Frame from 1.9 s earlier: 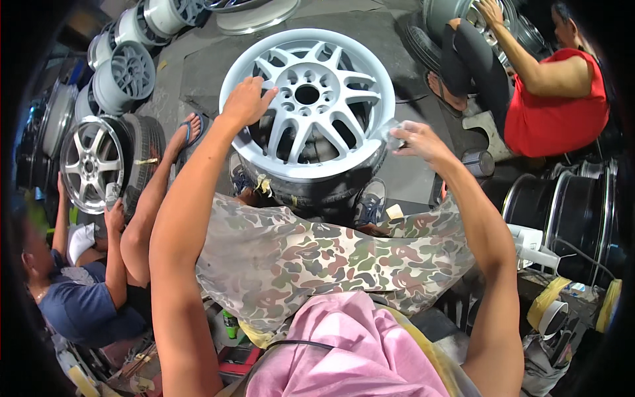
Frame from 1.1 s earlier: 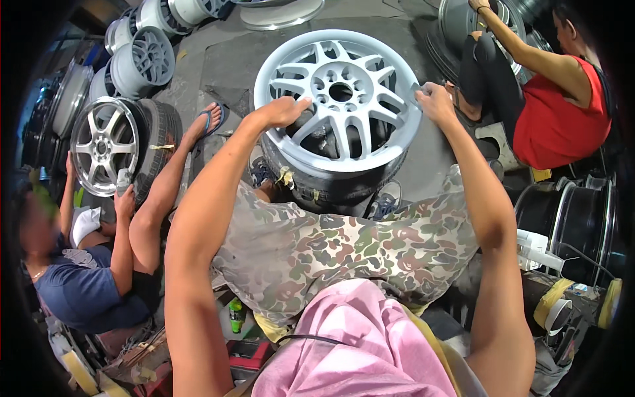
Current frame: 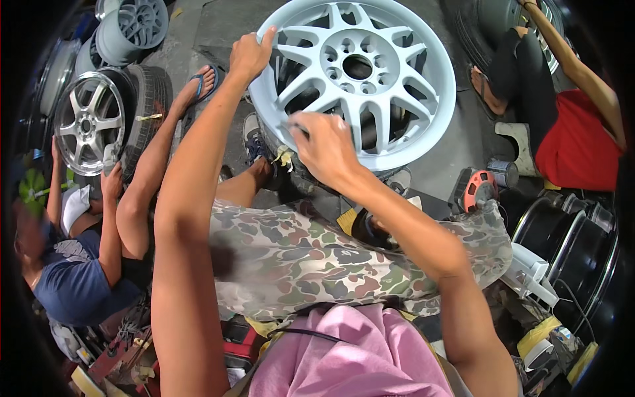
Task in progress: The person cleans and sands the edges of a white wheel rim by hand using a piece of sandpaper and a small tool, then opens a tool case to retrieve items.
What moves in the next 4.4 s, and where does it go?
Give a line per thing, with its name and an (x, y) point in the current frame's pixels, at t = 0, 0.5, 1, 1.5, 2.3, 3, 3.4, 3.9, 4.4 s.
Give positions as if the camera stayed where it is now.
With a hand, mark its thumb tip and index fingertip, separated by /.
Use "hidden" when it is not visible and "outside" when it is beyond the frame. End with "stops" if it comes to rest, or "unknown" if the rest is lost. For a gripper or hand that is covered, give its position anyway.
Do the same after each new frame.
piece of gray sandpaper: (295, 121) (280, 107) (291, 129) (330, 157) (262, 93) (395, 145) (381, 145) (440, 127) (354, 160)
left hand: (273, 29)/(254, 44) (270, 25)/(262, 43) (259, 25)/(263, 43) (259, 25)/(268, 40) (266, 20)/(271, 35) (319, 157)/(315, 142) (311, 166)/(310, 139) (296, 176)/(292, 131) (294, 174)/(284, 129)
right hand: (306, 133)/(301, 129) (289, 119)/(288, 117) (295, 131)/(296, 129) (333, 162)/(325, 156) (274, 118)/(272, 114) (392, 148)/(385, 144) (382, 148)/(376, 144) (442, 145)/(431, 134) (367, 173)/(351, 162)

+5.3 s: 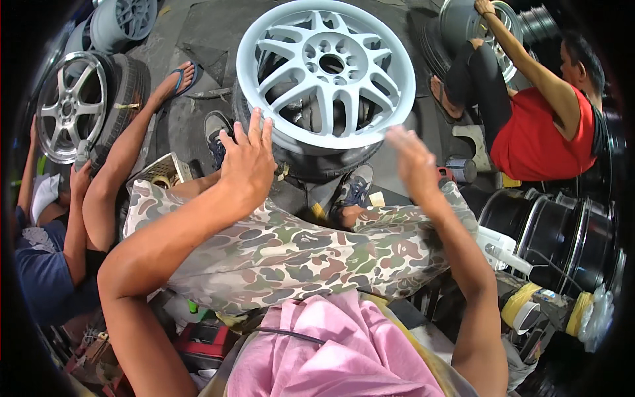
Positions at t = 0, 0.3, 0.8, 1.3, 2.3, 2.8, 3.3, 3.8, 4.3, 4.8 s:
white multi-spoke wheel rim: (329, 70) (327, 69) (326, 68) (320, 73) (328, 74) (334, 75) (340, 77) (338, 79) (336, 80) (341, 79)
piece of gray sandpaper: (393, 134) (407, 56) (254, 29) (307, 111) (402, 135) (405, 115) (400, 118) (339, 151) (304, 137) (306, 132)
left hand: (270, 166)/(264, 119) (271, 163)/(263, 118) (273, 161)/(264, 120) (328, 214)/(314, 195) (299, 61)/(280, 44) (308, 51)/(273, 63) (294, 41)/(275, 56) (266, 27)/(251, 35) (259, 24)/(248, 39) (258, 23)/(258, 40)
right hand: (399, 144)/(388, 130) (410, 56)/(404, 51) (263, 36)/(252, 32) (319, 104)/(304, 98) (403, 125)/(396, 127) (402, 105)/(397, 112) (403, 122)/(398, 113) (349, 156)/(339, 151) (304, 140)/(301, 134) (305, 131)/(302, 129)

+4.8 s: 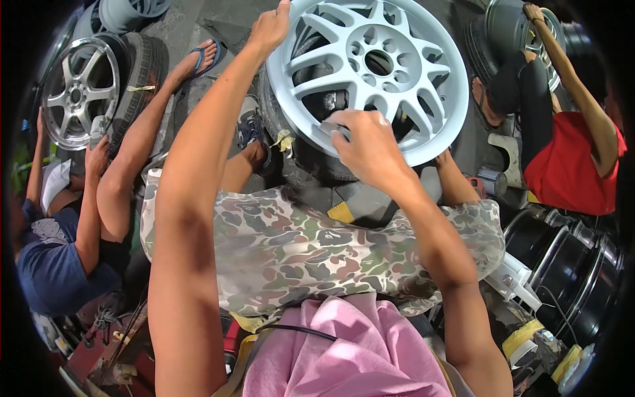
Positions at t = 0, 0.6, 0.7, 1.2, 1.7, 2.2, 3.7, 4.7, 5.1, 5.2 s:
white multi-spoke wheel rim: (374, 69) (392, 74) (381, 70) (379, 69) (379, 74) (380, 73) (375, 73) (361, 68) (370, 70) (377, 75)
piece of gray sandpaper: (331, 128) (285, 59) (286, 112) (295, 116) (389, 152) (377, 153) (447, 117) hidden hidden hidden
left hand: (283, 2)/(284, 20) (299, 2)/(311, 21) (295, 2)/(306, 21) (294, 3)/(302, 17) (317, 97)/(323, 90) (298, 140)/(315, 116) (322, 83)/(313, 44) (340, 33)/(310, 34) (356, 54)/(314, 55) (362, 68)/(315, 71)
right hand: (330, 127)/(327, 124) (283, 80)/(286, 78) (297, 122)/(297, 113) (313, 126)/(311, 120) (406, 161)/(399, 151) (391, 162)/(382, 152) (447, 135)/(443, 131) (419, 131)/(404, 147) (449, 94)/(450, 110) (453, 86)/(456, 97)

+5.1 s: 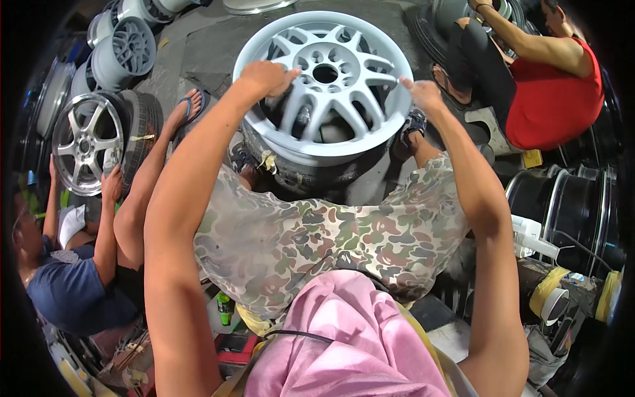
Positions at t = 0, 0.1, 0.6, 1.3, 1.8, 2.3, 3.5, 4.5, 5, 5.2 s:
piece of gray sandpaper: hidden hidden (374, 147) (266, 102) (263, 87) (303, 143) (382, 129) (354, 151) (364, 148) (386, 136)
left hand: (306, 69)/(277, 80) (312, 79)/(281, 92) (275, 82)/(260, 94) (231, 71)/(225, 78) (220, 75)/(213, 85) (208, 87)/(202, 93) (237, 105)/(230, 105) (275, 146)/(284, 132) (273, 146)/(281, 118) (292, 158)/(299, 132)
right hand: (403, 79)/(411, 94) (405, 71)/(413, 81) (378, 152)/(373, 146) (276, 112)/(272, 107) (268, 87)/(264, 86) (303, 143)/(297, 137) (385, 129)/(381, 128) (346, 156)/(342, 150) (365, 163)/(354, 149) (400, 143)/(388, 131)

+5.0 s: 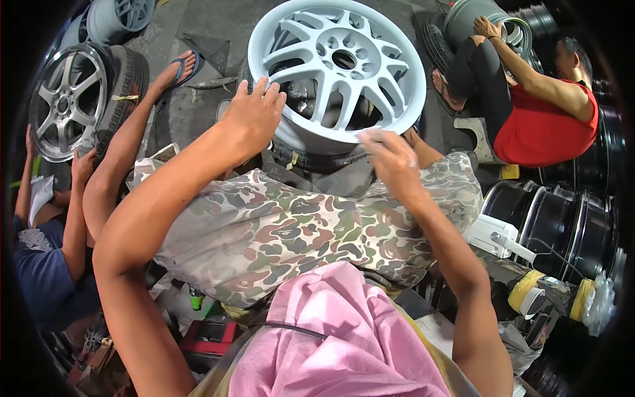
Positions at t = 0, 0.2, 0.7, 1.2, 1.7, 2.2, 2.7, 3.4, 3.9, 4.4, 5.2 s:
white multi-spoke wheel rim: (341, 66) (338, 67) (329, 67) (324, 69) (335, 70) (343, 71) stops
piece of gray sandpaper: (365, 138) (387, 129) (416, 111) (404, 116) (414, 62) (385, 132) (350, 131) (277, 66) (270, 46) (379, 114) (433, 122)
left hand: (266, 124)/(280, 94) (286, 138)/(297, 113) (302, 46)/(297, 31) (305, 36)/(280, 39) (318, 61)/(287, 66) (270, 43)/(255, 48) (250, 34)/(232, 43) (234, 50)/(221, 49) (227, 55)/(216, 54) (244, 68)/(236, 67) (292, 88)/(285, 44)
right hand: (364, 153)/(355, 137) (400, 138)/(391, 125) (416, 98)/(410, 105) (391, 105)/(385, 114) (409, 59)/(414, 65) (383, 138)/(376, 133) (349, 133)/(343, 127) (281, 83)/(286, 81) (276, 55)/(281, 54) (378, 116)/(382, 116) (430, 121)/(433, 115)

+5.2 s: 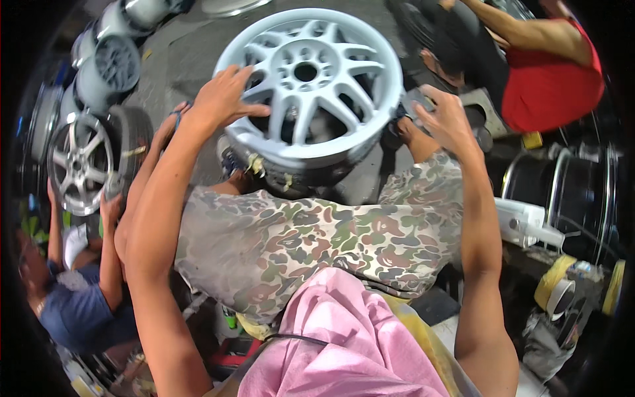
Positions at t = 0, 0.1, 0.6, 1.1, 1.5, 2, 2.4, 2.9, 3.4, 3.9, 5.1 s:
white multi-spoke wheel rim: (306, 78) (306, 78) (279, 69) (284, 70) (312, 76) (307, 79) stops
piece of gray sandpaper: (417, 105) (416, 102) (302, 83) (297, 76) (383, 163) (419, 208) (392, 223) hidden hidden hidden hidden
left hand: (264, 112)/(248, 71) (262, 114)/(246, 71) (222, 85)/(221, 73) (226, 78)/(230, 68) (277, 159)/(274, 141) (304, 164)/(297, 143) (339, 171)/(332, 158) (316, 159)/(309, 147) (187, 248)/(184, 233) (225, 278)/(223, 273) (257, 374)/(236, 374)
right hand: (414, 105)/(417, 97) (415, 105)/(417, 94) (312, 98)/(315, 92) (301, 100)/(305, 91) (309, 109)/(316, 100) (420, 200)/(417, 203) (428, 225)/(438, 223) (431, 250)/(426, 256) (441, 241)/(441, 243) (483, 146)/(484, 146) (304, 153)/(320, 152)

